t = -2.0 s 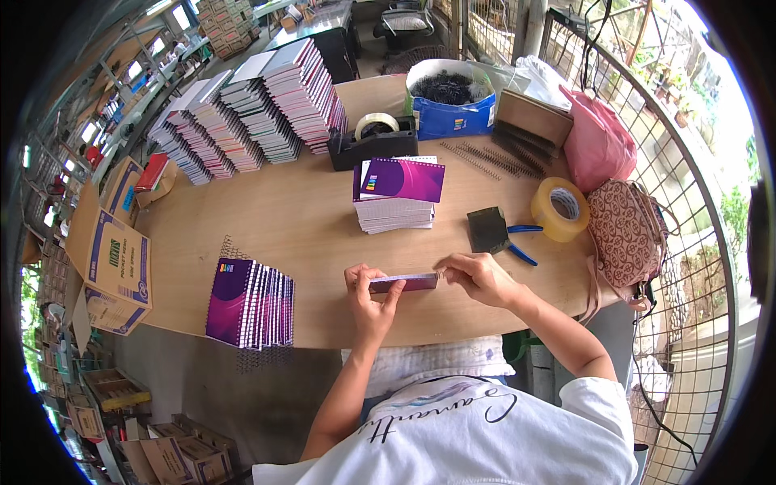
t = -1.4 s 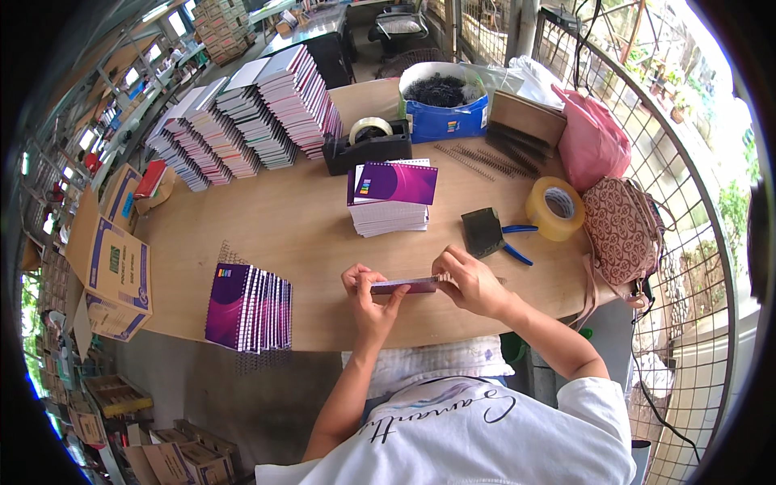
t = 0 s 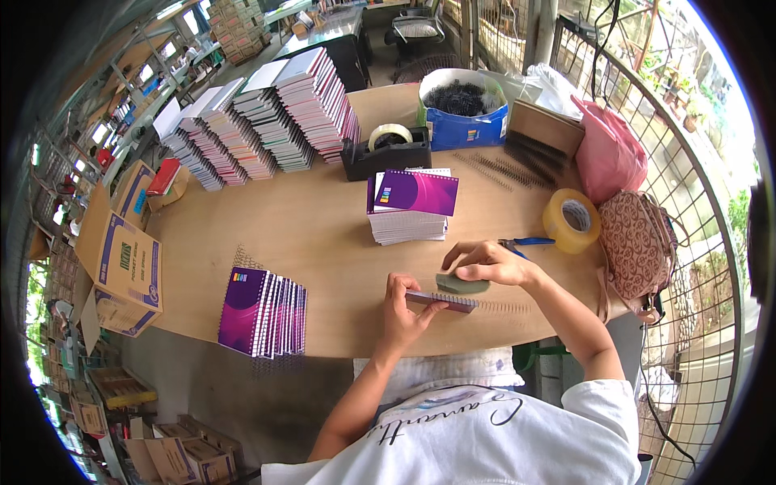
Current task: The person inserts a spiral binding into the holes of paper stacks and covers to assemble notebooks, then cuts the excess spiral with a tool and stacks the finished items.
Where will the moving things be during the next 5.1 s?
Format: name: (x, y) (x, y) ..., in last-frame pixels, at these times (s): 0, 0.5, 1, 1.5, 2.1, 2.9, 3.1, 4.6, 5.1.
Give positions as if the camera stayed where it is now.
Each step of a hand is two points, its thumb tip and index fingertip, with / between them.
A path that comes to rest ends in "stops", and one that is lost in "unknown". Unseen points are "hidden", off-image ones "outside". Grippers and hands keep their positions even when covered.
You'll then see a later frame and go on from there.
purple notebook: (441, 302) (444, 305) (432, 302) (436, 319) (436, 324) (245, 302) (235, 305) stops
purple notebook: (416, 192) (416, 192) (416, 192) (416, 192) (416, 192) (416, 192) (416, 192) (393, 277) (407, 291)
dark green rubber pad: (461, 284) (435, 284) (503, 241) stops
blue-handled cutting pliers: (524, 246) (524, 246) (513, 249) (451, 252) (454, 265) (502, 268) (542, 260) stops
black spiral coil: (483, 306) (459, 303) (443, 288) (451, 303) (453, 311) (227, 287) (221, 292) stops
black spiral coil: hidden hidden hidden hidden hidden hidden hidden (470, 159) (457, 261)
left hand: (450, 302)/(416, 286) (414, 292)/(393, 265) (401, 290)/(375, 256) (410, 294)/(378, 254) (416, 297)/(380, 256) (218, 330)/(206, 312) (220, 321)/(198, 305) (367, 286)/(370, 266) (393, 290)/(389, 285)
right hand: (453, 280)/(455, 281) (438, 272)/(447, 277) (520, 261)/(525, 236) (455, 283)/(434, 267) (457, 284)/(439, 273) (504, 273)/(506, 251) (459, 310)/(454, 273) (477, 171)/(479, 157) (468, 267)/(454, 257)

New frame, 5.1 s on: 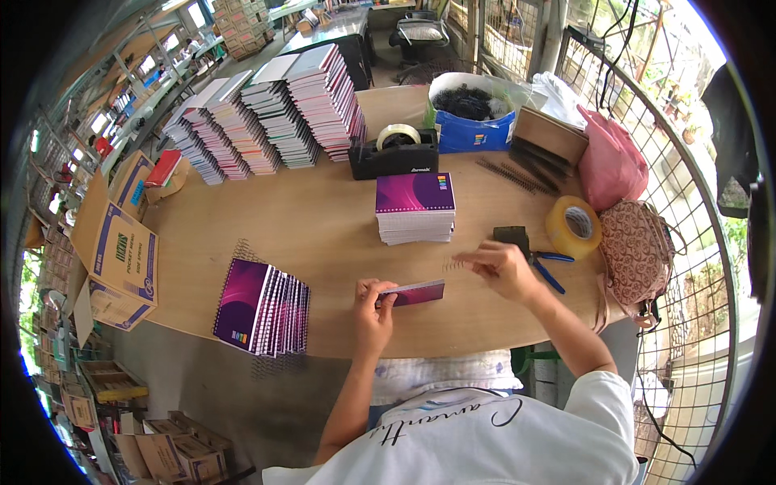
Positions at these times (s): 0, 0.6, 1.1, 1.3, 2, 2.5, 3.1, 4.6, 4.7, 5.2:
purple notebook: (411, 293) (410, 294) (410, 296) (411, 297) (414, 297) (430, 301) (441, 303) (430, 314) (428, 315) (419, 323)
dark green rubber pad: (510, 241) (510, 241) (510, 241) (510, 241) (510, 241) (483, 278) (461, 292) (454, 287) stops
blue-handled cutting pliers: (548, 266) (548, 266) (548, 266) (548, 266) (548, 266) (548, 266) (548, 266) (501, 258) (461, 270) (412, 283)
black spiral coil: (462, 264) (455, 285) (454, 286) (451, 290) (459, 285) (491, 314) (491, 312) (442, 298) (440, 300) (432, 309)
left hand: (397, 292)/(393, 287) (396, 291)/(392, 287) (396, 293)/(393, 287) (396, 294)/(394, 288) (403, 298)/(396, 293) (435, 300)/(407, 287) (448, 303)/(421, 288) (402, 296)/(367, 253) (401, 296)/(364, 254) (394, 301)/(356, 258)
right hand: (472, 270)/(459, 260) (460, 287)/(455, 281) (456, 288)/(452, 282) (454, 290)/(453, 282) (457, 283)/(448, 253) (486, 285)/(466, 282) (466, 297)/(465, 292) (502, 270)/(497, 245) (472, 276)/(466, 252) (433, 291)/(424, 280)

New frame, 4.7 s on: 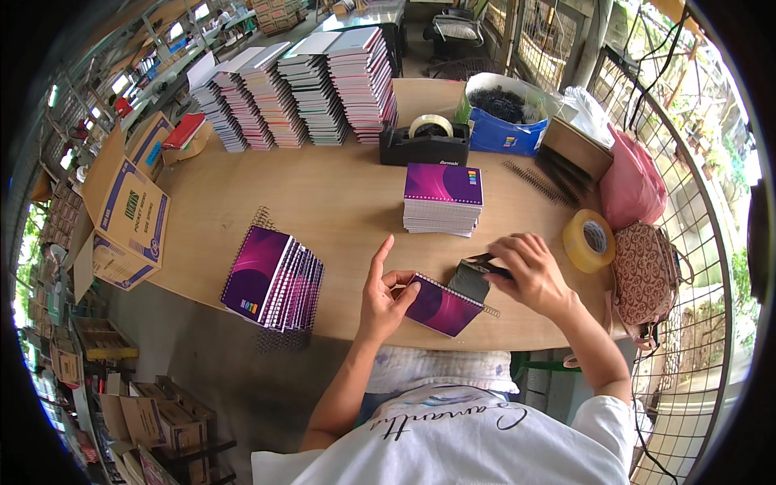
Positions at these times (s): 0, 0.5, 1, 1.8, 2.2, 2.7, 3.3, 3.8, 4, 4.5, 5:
purple notebook: (443, 307) (433, 314) (249, 304) (255, 270) stops
purple notebook: (444, 183) (444, 183) (444, 183) (444, 183) (443, 186) (440, 196) (437, 191) (439, 187) (440, 183) (441, 170) (440, 250)
dark green rubber pad: (469, 283) (469, 283) (469, 283) (520, 261) (524, 267) (524, 267) (546, 266) (562, 269) stops
blue-handled cutting pliers: (487, 266) (439, 271) (541, 254) (582, 269) stops
black spiral coil: (457, 293) (449, 301) (252, 292) (275, 284) stops
left hand: (419, 285)/(388, 238) (412, 289)/(379, 241) (224, 246)/(234, 239) (410, 240)/(421, 213) (405, 171)/(415, 181) (493, 254)/(463, 240) (439, 220)/(456, 196) (435, 202)/(456, 192) (436, 193)/(449, 181) (424, 184)/(424, 167) (420, 263)/(395, 229)
right hand: (493, 274)/(491, 249) (454, 283)/(446, 271) (540, 260)/(545, 245) (512, 284)/(518, 254) (469, 215)/(467, 215) (442, 192)/(430, 197) (523, 290)/(528, 257) (514, 288)/(522, 238) (511, 245)/(519, 214) (462, 158)/(481, 171) (463, 253)/(475, 236)

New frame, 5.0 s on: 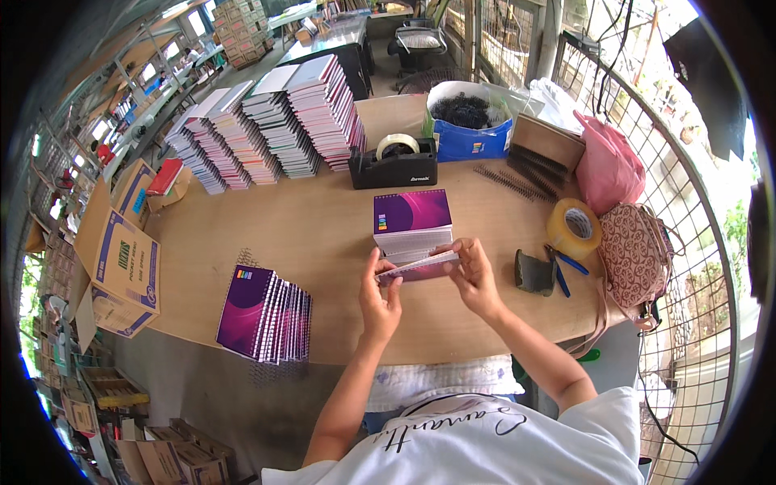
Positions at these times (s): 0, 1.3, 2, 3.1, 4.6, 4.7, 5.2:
purple notebook: (418, 267) (430, 290) (428, 293) (429, 294) (414, 297) (414, 299) (425, 312)
dark green rubber pad: (535, 272) (535, 272) (535, 272) (535, 272) (535, 272) (535, 272) (504, 275)
black spiral coil: hidden hidden (480, 201) (468, 286) (446, 290) (444, 300) (485, 319)
bunch of black spiral coils: (536, 171) (498, 213) stops
left hand: (403, 282)/(373, 252) (412, 294)/(408, 286) (423, 294)/(410, 285) (423, 292)/(407, 288) (425, 299)/(394, 292) (424, 302)/(395, 292) (434, 316)/(401, 298)
right hand: (441, 267)/(451, 248) (476, 229)/(498, 196) (488, 207)/(489, 200) (470, 290)/(467, 283) (440, 303)/(441, 287) (440, 306)/(442, 284) (501, 276)/(491, 268)

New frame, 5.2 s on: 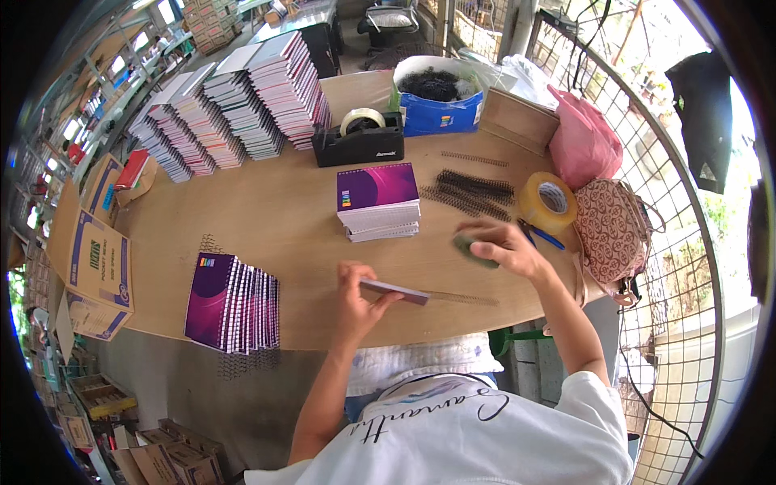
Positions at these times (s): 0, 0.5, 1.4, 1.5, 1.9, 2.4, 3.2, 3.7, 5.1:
purple notebook: (394, 292) (412, 289) (424, 292) (421, 288) (411, 293) (409, 296) (398, 299) (209, 297) (203, 297)
dark green rubber pad: (475, 250) (446, 280) (414, 268) (428, 269) (428, 269) (428, 269) (428, 269) (428, 269) (491, 238)
blue-handled cutting pliers: (537, 235) (537, 235) (537, 235) (537, 235) (528, 242) (395, 269) (393, 267) (501, 251) hidden
black spiral coil: (458, 297) (458, 297) (439, 289) (434, 278) (423, 278) (407, 278) (393, 275) (191, 280) (188, 281)
left hand: (404, 296)/(369, 278) (424, 294)/(391, 273) (391, 278)/(371, 254) (386, 279)/(365, 250) (377, 283)/(347, 246) (374, 281)/(336, 243) (364, 289)/(336, 255) (191, 328)/(178, 310) (378, 215)/(390, 185)
right hand: (472, 252)/(462, 244) (440, 282)/(428, 276) (413, 265)/(414, 257) (441, 251)/(443, 229) (527, 255)/(539, 233) (417, 281)/(408, 244) (422, 269)/(414, 241) (504, 255)/(510, 234) (499, 266)/(489, 244)

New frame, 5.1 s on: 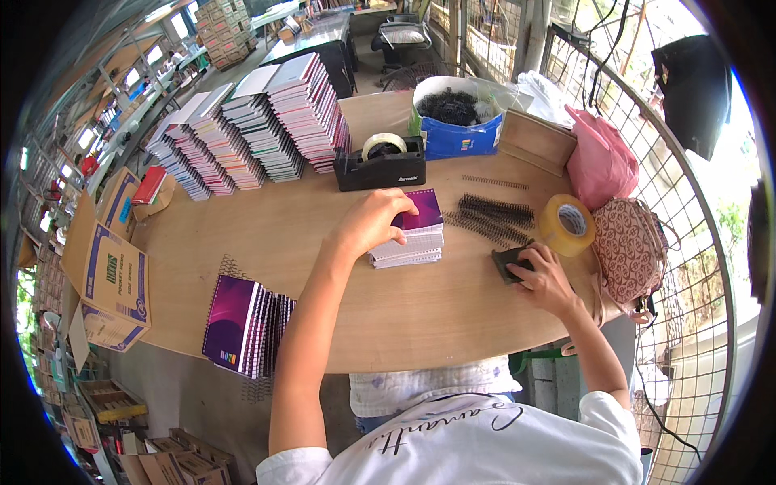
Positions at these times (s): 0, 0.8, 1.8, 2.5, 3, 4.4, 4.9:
purple notebook: (407, 211) (403, 194) (424, 305) (419, 310) (418, 309) (444, 317) (444, 320)
dark green rubber pad: (513, 263) (525, 265) (525, 265) (525, 265) (525, 265) (467, 300) (468, 289)
black spiral coil: hidden hidden (470, 211) (460, 305) (454, 304) (481, 326) (472, 326)
left hand: (402, 241)/(414, 212) (387, 215)/(396, 196) (411, 305)/(403, 297) (407, 308)/(398, 303) (407, 308)/(398, 304) (451, 320)/(417, 298) (421, 311)/(400, 283)
right hand: (519, 289)/(510, 268) (428, 170)/(428, 187) (488, 216)/(476, 208) (467, 310)/(463, 304) (460, 312)/(457, 302) (468, 310)/(461, 304) (465, 293)/(455, 287)

